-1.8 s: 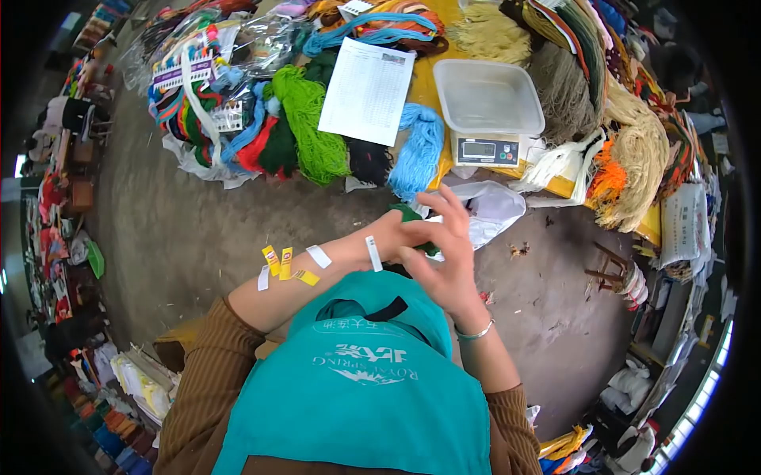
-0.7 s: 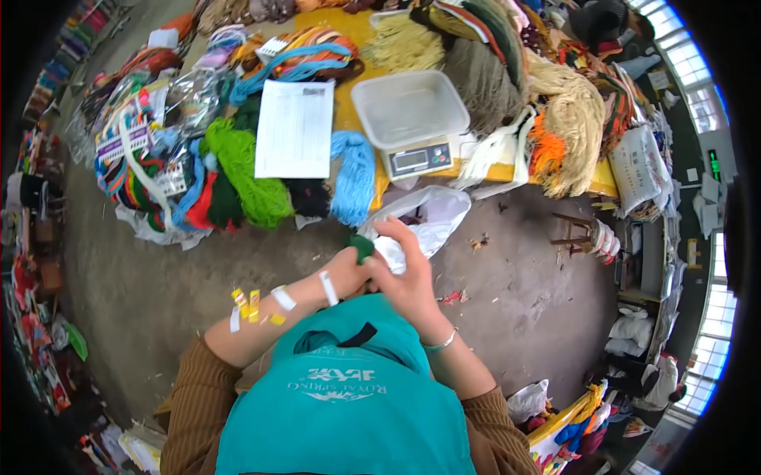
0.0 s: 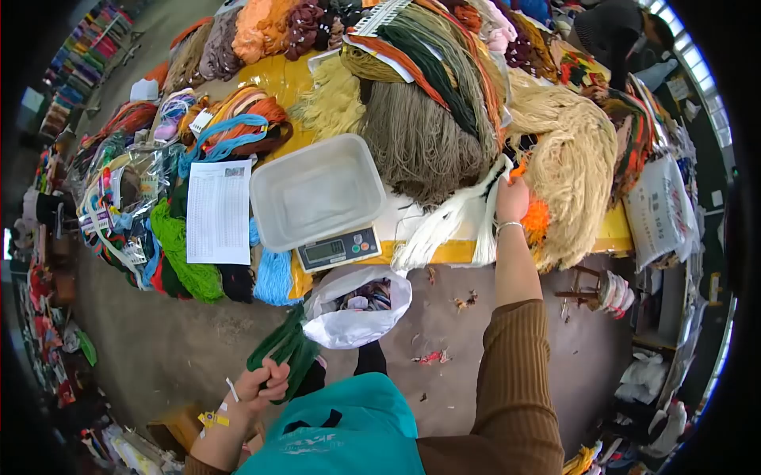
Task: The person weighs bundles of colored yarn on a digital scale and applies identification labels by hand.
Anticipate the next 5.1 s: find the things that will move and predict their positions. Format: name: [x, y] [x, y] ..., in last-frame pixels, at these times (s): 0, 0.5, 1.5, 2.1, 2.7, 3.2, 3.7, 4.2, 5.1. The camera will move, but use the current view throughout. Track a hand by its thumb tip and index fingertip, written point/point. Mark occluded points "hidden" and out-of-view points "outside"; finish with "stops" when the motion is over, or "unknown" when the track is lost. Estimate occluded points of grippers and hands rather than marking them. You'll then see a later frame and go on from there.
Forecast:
dark green yarn skein: [285, 348] [311, 333] [210, 415] [179, 407] [174, 406] [178, 406] [191, 400] [194, 402] [198, 398]
white yarn skein: [458, 217] [461, 214] [261, 406] [224, 404] [225, 398] [225, 401] [235, 398] [241, 403] [250, 406]
white label marked 50: [232, 389] [261, 379] [197, 435] [178, 431] [176, 436] [177, 433] [191, 430] [192, 430] [203, 436]
left hand: [263, 369]/[273, 377] [307, 358]/[312, 361] [236, 442]/[239, 438] [200, 428]/[205, 426] [196, 428]/[201, 423] [202, 427]/[205, 424] [214, 418]/[213, 416] [216, 420]/[217, 420] [222, 424]/[221, 407]
right hand: [501, 179]/[509, 181] [501, 201]/[507, 196] [258, 444]/[244, 441] [217, 436]/[208, 432] [215, 429]/[212, 421] [219, 431]/[207, 430] [219, 427]/[219, 425] [226, 422]/[227, 414] [231, 422]/[231, 420]

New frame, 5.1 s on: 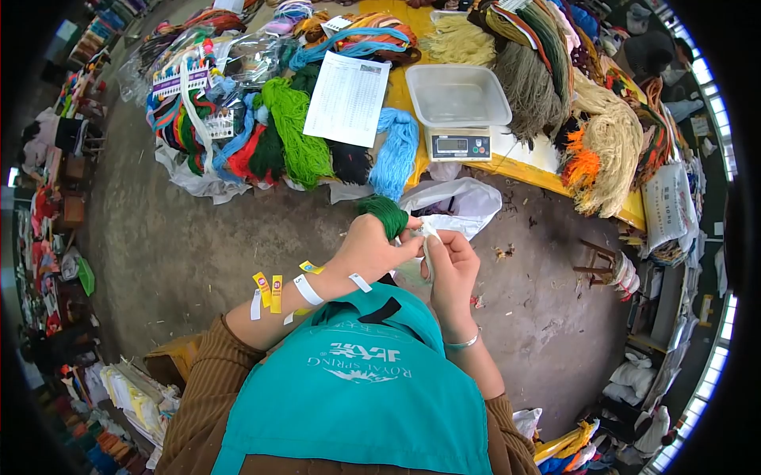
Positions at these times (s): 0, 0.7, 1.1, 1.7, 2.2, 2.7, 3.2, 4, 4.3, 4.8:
dark green yarn skein: [385, 215] [382, 212] [371, 210] [363, 202] [372, 227] [373, 214] [364, 194] [367, 199] [355, 191] [347, 183]
white yarn skein: [426, 240] [418, 239] [416, 225] [423, 226] [420, 240] [404, 240] [393, 243] [393, 222] [384, 231] [386, 221]
white label marked 50: [360, 283] [365, 277] [363, 270] [313, 236] [302, 238] [308, 246] [325, 233] [338, 236] [305, 238] [298, 226]
small white label strip: hidden hidden hidden [391, 209] [382, 274] [366, 283] [363, 262] [425, 207] [418, 269] [411, 244]
left hand: [418, 244]/[416, 225] [409, 225]/[417, 218] [398, 219]/[405, 213] [388, 202]/[394, 209] [384, 266]/[391, 270] [400, 233]/[402, 231] [401, 207]/[410, 208] [391, 228]/[409, 197] [373, 219]/[402, 175] [364, 212]/[397, 177]
right hand: [435, 237]/[429, 238] [425, 239]/[425, 230] [423, 234]/[427, 220] [451, 227]/[448, 225] [431, 251]/[424, 238] [421, 249]/[417, 219] [372, 269]/[373, 260] [418, 212]/[420, 215] [423, 254]/[425, 251] [412, 253]/[415, 246]

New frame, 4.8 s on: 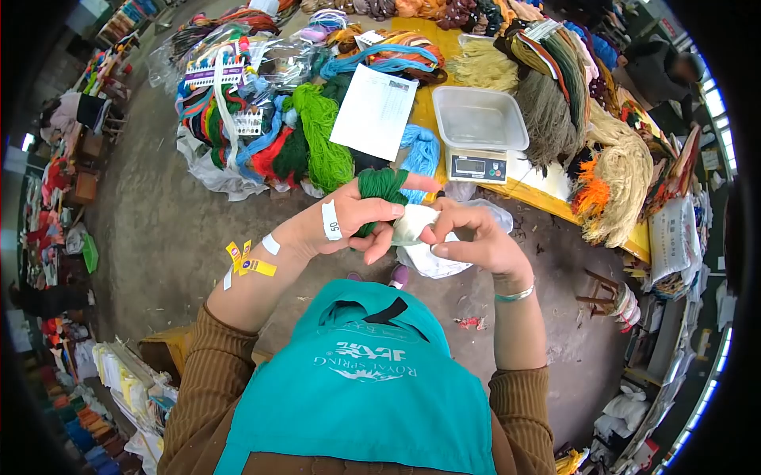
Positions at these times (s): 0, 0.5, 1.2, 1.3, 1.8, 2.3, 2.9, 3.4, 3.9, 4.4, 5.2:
dark green yarn skein: [382, 185] [391, 193] [406, 204] [409, 209] [408, 211] [392, 196] [398, 206] [407, 215] [409, 215] [421, 214] [419, 198]
white yarn skein: [414, 223] [427, 230] [444, 236] [442, 240] [433, 240] [419, 239] [438, 239] [440, 248] [447, 249] [450, 252] [527, 235]
white label marked 50: [332, 220] [350, 224] [388, 230] [379, 229] [374, 232] [373, 236] [378, 254] [371, 243] [381, 262] [394, 252] [384, 218]
small white label strip: [434, 247] [444, 272] [450, 268] [453, 265] [446, 228] [427, 216] [423, 224] [432, 248] hidden hidden hidden
left hand: [396, 213]/[426, 186] [408, 217]/[432, 207] [438, 216]/[437, 241] [437, 222]/[431, 249] [433, 227]/[419, 251] [421, 213]/[416, 221] [426, 234]/[427, 223] [432, 241]/[433, 247] [439, 236]/[441, 241] [445, 235]/[447, 238] [433, 201]/[434, 223]
right hand: [434, 256]/[438, 249] [449, 264]/[447, 257] [455, 264]/[455, 260] [457, 258]/[458, 255] [447, 238]/[453, 228] [428, 227]/[427, 203] [451, 236]/[439, 206] [437, 258]/[438, 250] [446, 241]/[458, 228] [452, 248]/[464, 224] [585, 208]/[591, 193]

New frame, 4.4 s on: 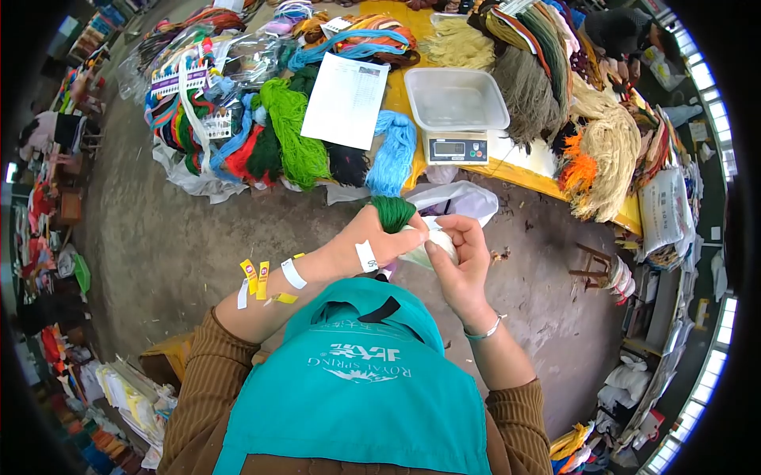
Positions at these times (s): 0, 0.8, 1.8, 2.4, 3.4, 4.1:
dark green yarn skein: [392, 213] [390, 194] [378, 184] [362, 197] [396, 223] [377, 200]
white yarn skein: [432, 243] [513, 218] [537, 165] stops
white label marked 50: [366, 255] [354, 220] [323, 194] [298, 197] [355, 237] [410, 210]
left hand: [419, 233]/[423, 236] [405, 196]/[409, 219] [386, 156]/[410, 179] [346, 158]/[375, 161] [395, 234]/[404, 215] [398, 210]/[391, 227]
right hand: [429, 246]/[441, 220] [573, 192]/[579, 175] [437, 179]/[435, 158] [427, 193]/[432, 192] [369, 234]/[374, 223] [415, 219]/[409, 171]

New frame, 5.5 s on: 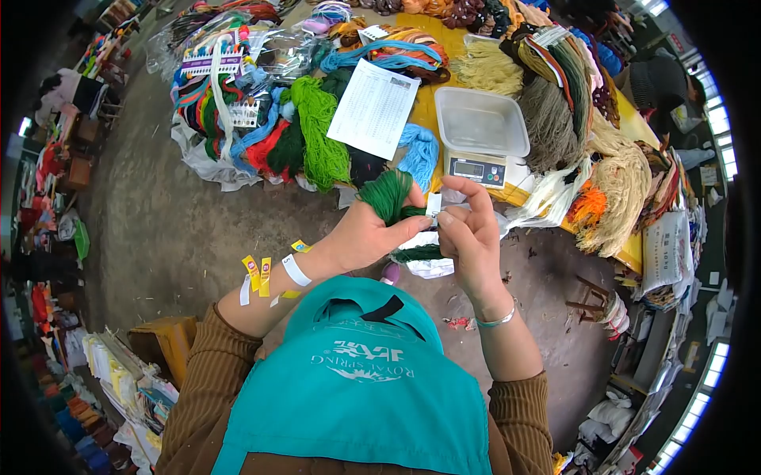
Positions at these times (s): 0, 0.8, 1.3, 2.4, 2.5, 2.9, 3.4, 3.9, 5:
dark green yarn skein: [388, 196] [395, 201] [380, 187] [385, 191] [386, 192] [379, 200] [377, 210] [396, 210] [401, 226]
white label marked 50: [433, 207] [434, 223] [428, 188] [422, 205] [423, 206] [428, 209] [426, 217] [419, 246] [443, 240]
left hand: [425, 226]/[421, 210] [422, 224]/[424, 219] [409, 192]/[408, 191] [415, 220]/[427, 165] [416, 222]/[423, 172] [420, 226]/[417, 202] [419, 227]/[418, 216] [423, 233]/[410, 238] [436, 256]/[428, 252]
right hand: [443, 216]/[446, 185] [443, 230]/[450, 227] [439, 214]/[436, 197] [425, 233]/[434, 179] [425, 233]/[434, 179] [435, 226]/[433, 180] [444, 211]/[446, 174] [429, 256]/[429, 245] [439, 259]/[458, 238]

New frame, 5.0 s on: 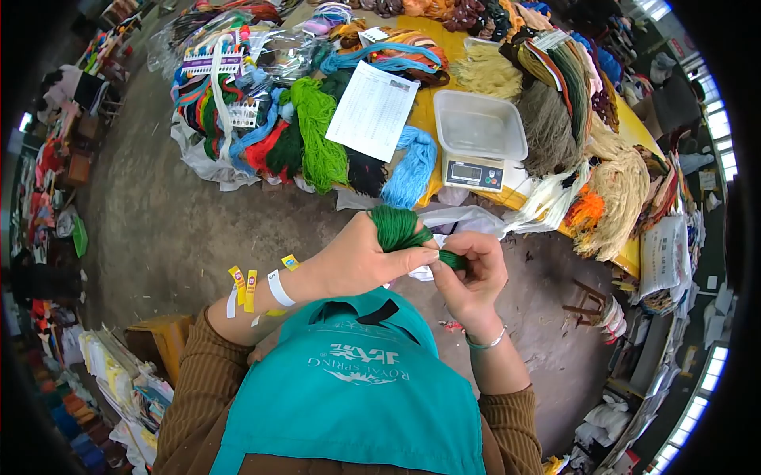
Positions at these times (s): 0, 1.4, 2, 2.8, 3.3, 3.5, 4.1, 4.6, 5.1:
dark green yarn skein: [396, 228] [430, 228] [378, 217] [326, 207] [356, 196] [388, 199] [344, 194] [270, 126] [206, 46]
thin dark green yarn bundle: [452, 259] [447, 267] [529, 250] [556, 194] stops
white label marked 50: [438, 242] [458, 253] [602, 226] hidden hidden hidden hidden hidden hidden
left hand: [431, 259]/[423, 255] [443, 244]/[452, 250] [341, 211]/[342, 230] [324, 212]/[373, 189] [388, 213]/[372, 206] [377, 199]/[386, 233] [316, 186]/[326, 214] [264, 188]/[275, 167] [182, 70]/[182, 62]
right hand: [434, 262]/[453, 241] [470, 256]/[475, 235] [613, 226]/[614, 215] [349, 220]/[321, 171] [387, 229]/[378, 222] [398, 213]/[395, 206] [328, 225]/[317, 203] [249, 119]/[245, 129] [229, 26]/[229, 37]

